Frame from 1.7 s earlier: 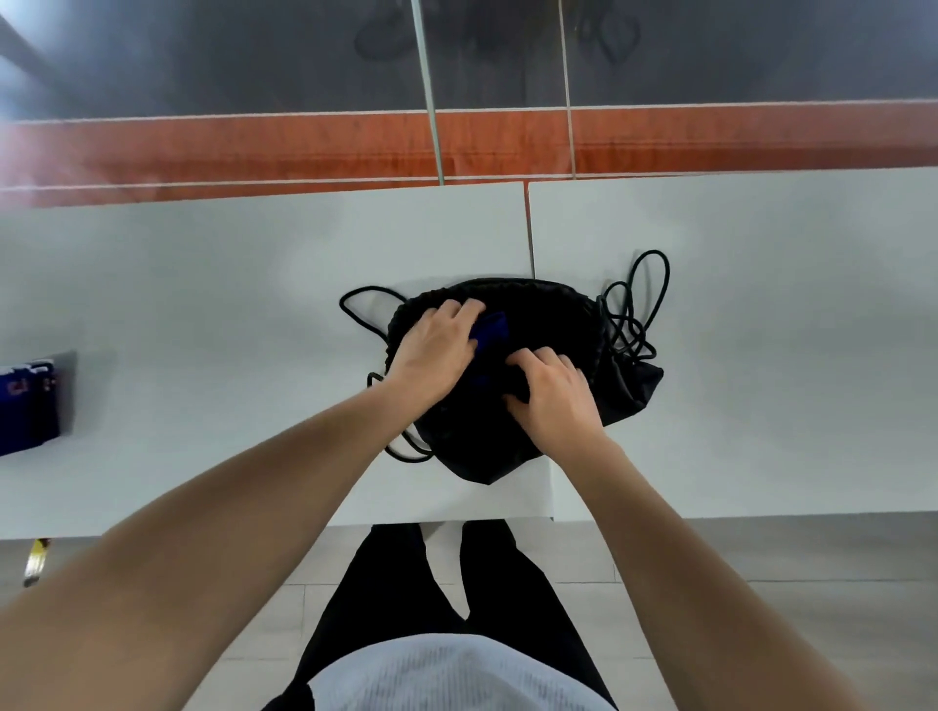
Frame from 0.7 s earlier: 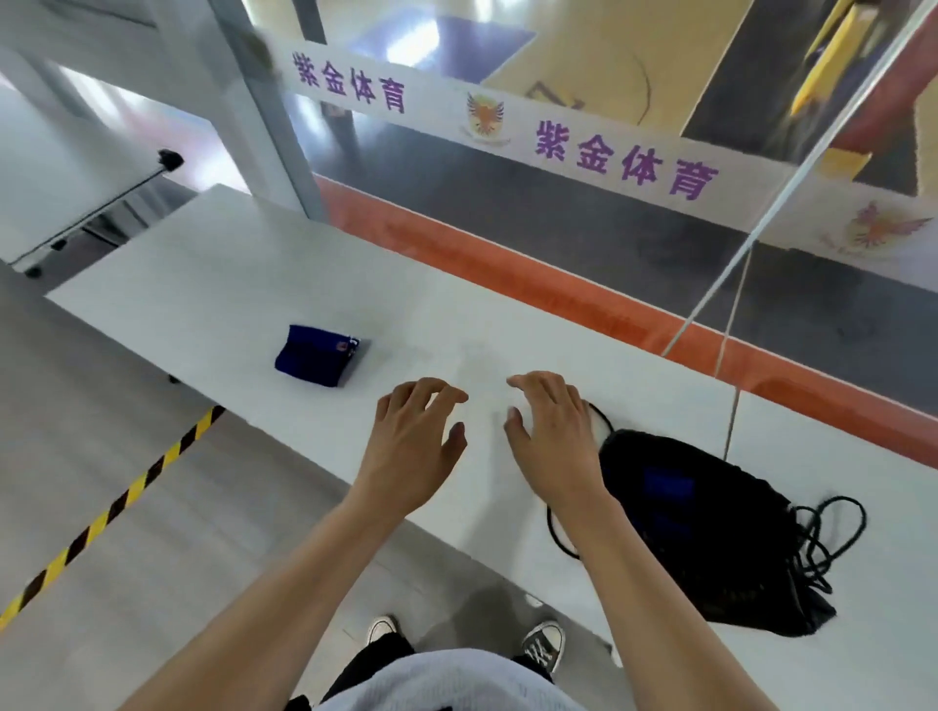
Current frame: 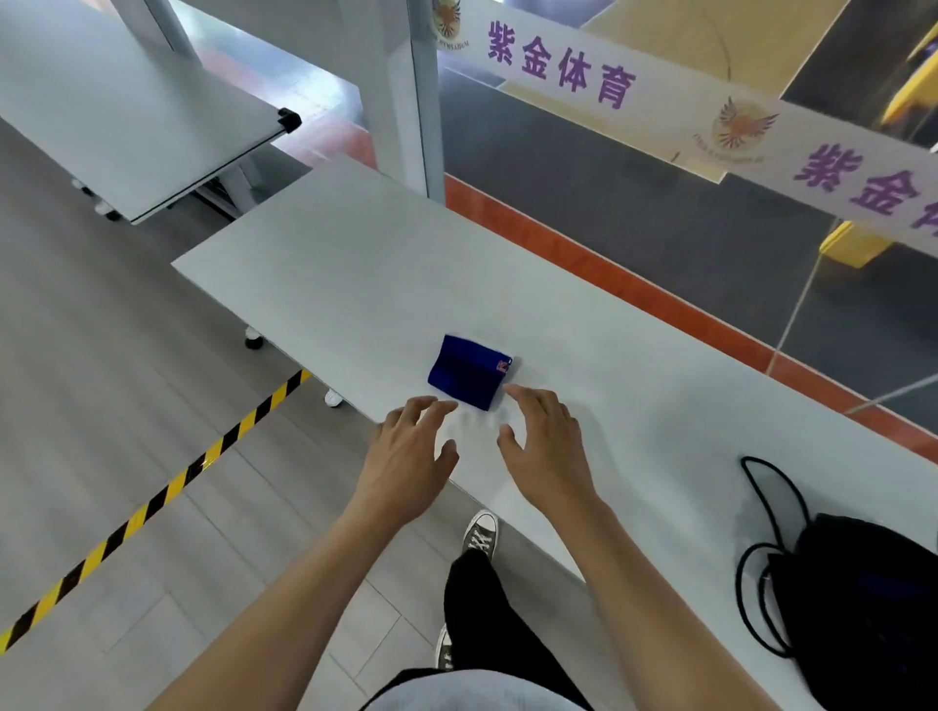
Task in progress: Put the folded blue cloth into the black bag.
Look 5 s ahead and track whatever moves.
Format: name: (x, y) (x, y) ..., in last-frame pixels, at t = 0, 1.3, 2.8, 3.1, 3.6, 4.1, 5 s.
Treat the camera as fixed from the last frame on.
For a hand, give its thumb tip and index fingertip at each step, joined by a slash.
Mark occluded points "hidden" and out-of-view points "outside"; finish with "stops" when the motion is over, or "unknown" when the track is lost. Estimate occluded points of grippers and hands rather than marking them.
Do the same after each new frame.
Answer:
folded blue cloth with white edge: (471, 371) (506, 377) outside outside outside outside outside
black drawstring bag: (865, 616) (865, 616) (865, 616) (865, 616) (879, 660) (879, 655) (905, 642)
left hand: (448, 440)/(450, 401) (487, 394)/(488, 335) outside outside (924, 652)/outside (895, 648)/(928, 606) outside
right hand: (509, 427)/(509, 387) (539, 392)/(554, 360) outside outside outside outside outside

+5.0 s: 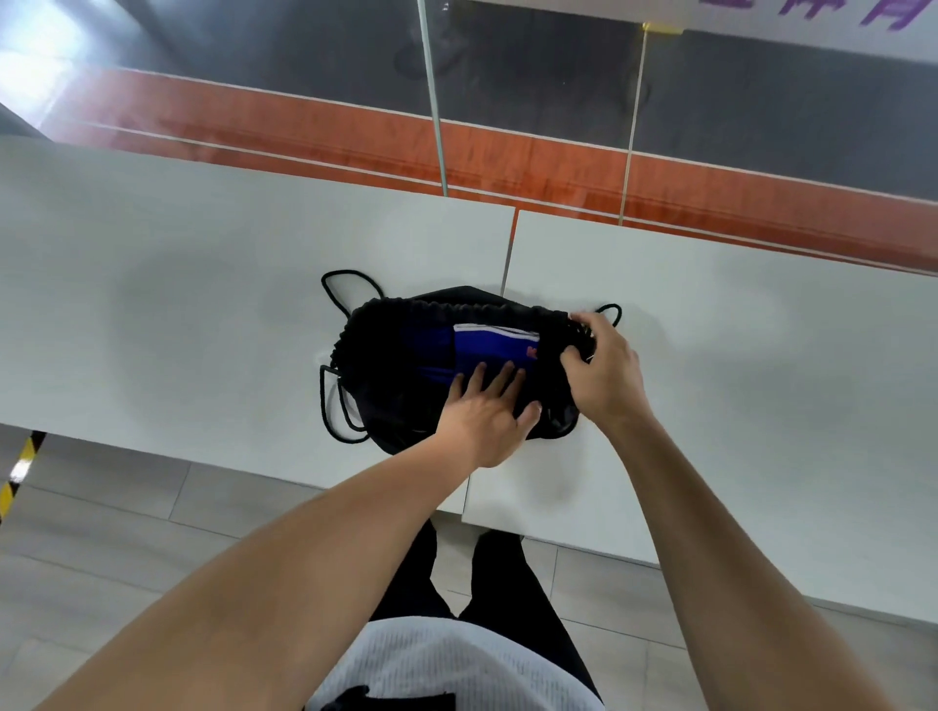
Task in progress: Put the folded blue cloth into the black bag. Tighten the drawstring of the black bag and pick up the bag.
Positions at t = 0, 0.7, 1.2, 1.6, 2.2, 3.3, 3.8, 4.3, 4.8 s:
black drawstring bag: (447, 378) (463, 379) (458, 373) (456, 355) (474, 369) (483, 355) (476, 348) (478, 345) (527, 638)
left hand: (533, 406)/(521, 375) (396, 383)/(348, 338) (300, 319)/(294, 347) (131, 231)/(97, 301) (387, 297)/(384, 335) (302, 221)/(299, 277) (371, 348)/(378, 296) (388, 305)/(390, 303) (510, 503)/(521, 527)
right hand: (573, 347)/(572, 315) (579, 334)/(575, 346) (618, 275)/(627, 316) (728, 255)/(715, 315) (533, 315)/(542, 343) (559, 269)/(561, 296) (536, 353)/(557, 307) (589, 353)/(588, 362) outside

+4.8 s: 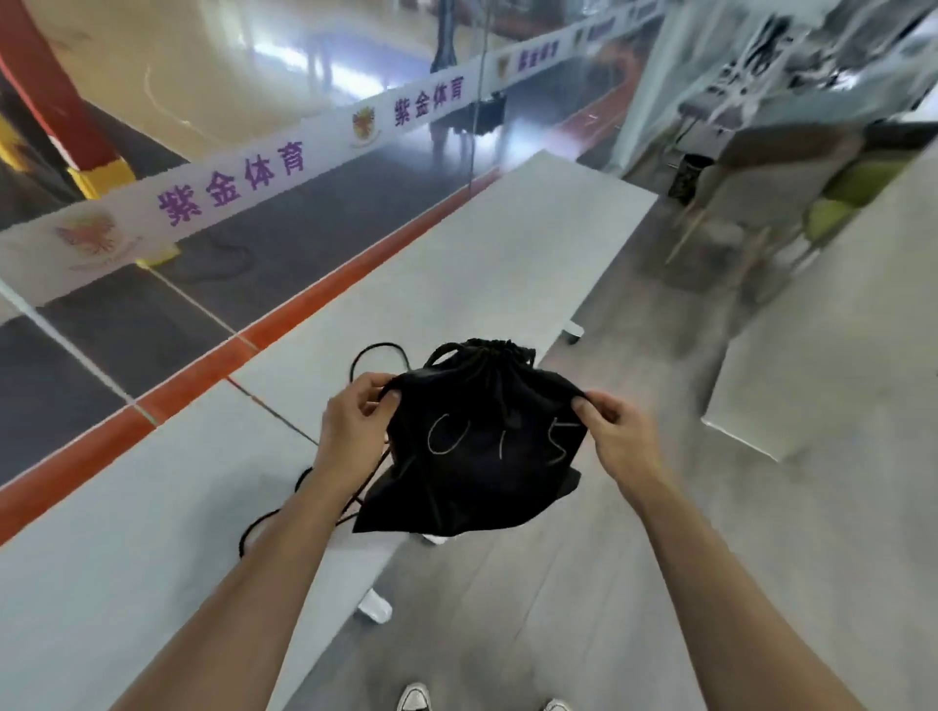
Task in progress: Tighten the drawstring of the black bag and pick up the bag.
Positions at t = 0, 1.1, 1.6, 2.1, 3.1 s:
black drawstring bag: (476, 443) outside hidden hidden hidden
left hand: (396, 393)/(406, 385) outside unknown

